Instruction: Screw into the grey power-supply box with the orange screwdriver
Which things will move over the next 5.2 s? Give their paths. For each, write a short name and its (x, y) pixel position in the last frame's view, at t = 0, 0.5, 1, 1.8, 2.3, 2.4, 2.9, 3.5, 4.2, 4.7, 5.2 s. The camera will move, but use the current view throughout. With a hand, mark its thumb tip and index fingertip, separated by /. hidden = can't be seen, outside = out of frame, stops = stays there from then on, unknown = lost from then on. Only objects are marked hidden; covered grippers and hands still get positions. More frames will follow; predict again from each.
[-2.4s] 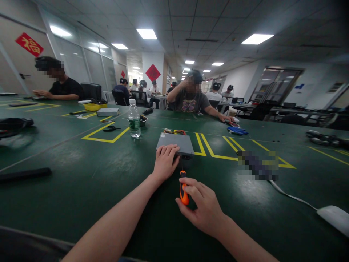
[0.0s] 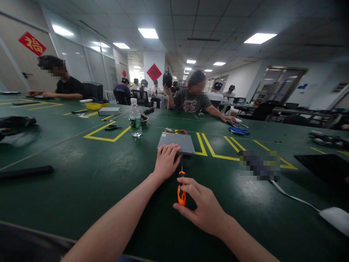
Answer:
orange and black screwdriver: (182, 185) (187, 184) (184, 185) (185, 184) (185, 184) (187, 182) (187, 183) (205, 183) (205, 184) (209, 178) (209, 177)
right hand: (177, 206)/(178, 192) (181, 202)/(183, 188) (180, 206)/(181, 191) (182, 203)/(180, 189) (184, 204)/(182, 188) (185, 201)/(186, 187) (186, 206)/(183, 189) (209, 202)/(200, 189) (208, 200)/(199, 186) (215, 193)/(206, 179) (215, 195)/(206, 178)

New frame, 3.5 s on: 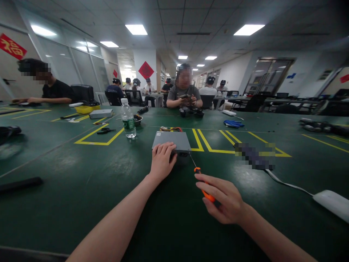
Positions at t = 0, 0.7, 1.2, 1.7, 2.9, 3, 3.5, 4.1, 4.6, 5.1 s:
orange and black screwdriver: (202, 180) (201, 181) (205, 175) (204, 174) (194, 183) (194, 183) (196, 184) (192, 184) stops
right hand: (207, 200)/(197, 187) (205, 198)/(196, 184) (212, 190)/(201, 176) (212, 192)/(202, 176) (197, 205)/(188, 188) (196, 205)/(192, 189) (196, 204)/(194, 190) (193, 207)/(187, 189) stops

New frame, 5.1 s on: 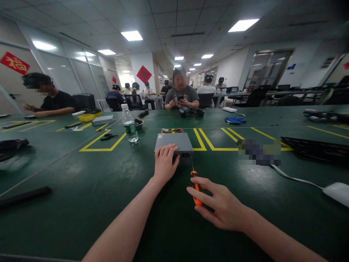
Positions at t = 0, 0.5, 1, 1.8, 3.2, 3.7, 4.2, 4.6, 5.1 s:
orange and black screwdriver: (196, 185) (195, 184) (196, 184) (196, 185) (200, 182) (203, 182) (206, 178) stops
right hand: (199, 208)/(190, 190) (198, 209)/(189, 190) (199, 207)/(190, 189) (198, 206)/(194, 194) (200, 200)/(198, 187) (205, 186)/(207, 191) (203, 179)/(214, 182) (206, 177)/(211, 176) (205, 181)/(207, 177)

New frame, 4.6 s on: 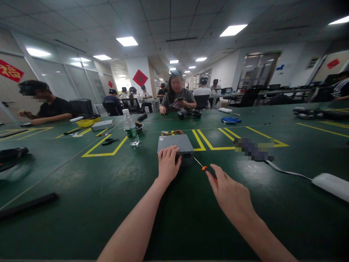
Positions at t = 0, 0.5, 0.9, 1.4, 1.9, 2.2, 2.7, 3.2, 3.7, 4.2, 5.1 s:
orange and black screwdriver: (209, 174) (207, 175) (206, 178) (207, 175) (206, 176) (208, 176) (207, 176) (208, 176) (209, 176) (200, 176) (199, 175)
right hand: (208, 174)/(212, 173) (207, 178)/(208, 174) (207, 181)/(206, 178) (210, 180)/(208, 174) (208, 181)/(207, 175) (209, 181)/(209, 176) (206, 181)/(208, 175) (207, 181)/(207, 176) (209, 179)/(209, 177) (202, 179)/(199, 177) (201, 179)/(198, 176)

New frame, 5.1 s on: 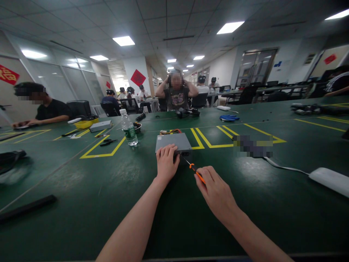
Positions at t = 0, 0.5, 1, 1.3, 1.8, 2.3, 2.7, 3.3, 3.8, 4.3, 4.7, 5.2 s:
orange and black screwdriver: (197, 173) (192, 175) (191, 176) (188, 181) stops
right hand: (199, 177)/(196, 174) (187, 187)/(188, 179) (191, 191)/(189, 187) (191, 199)/(183, 187) (191, 198)/(183, 188) (189, 199)/(183, 188) (189, 200)/(181, 188) (187, 199)/(187, 188) (187, 200)/(188, 190) (189, 199)/(186, 188) stops

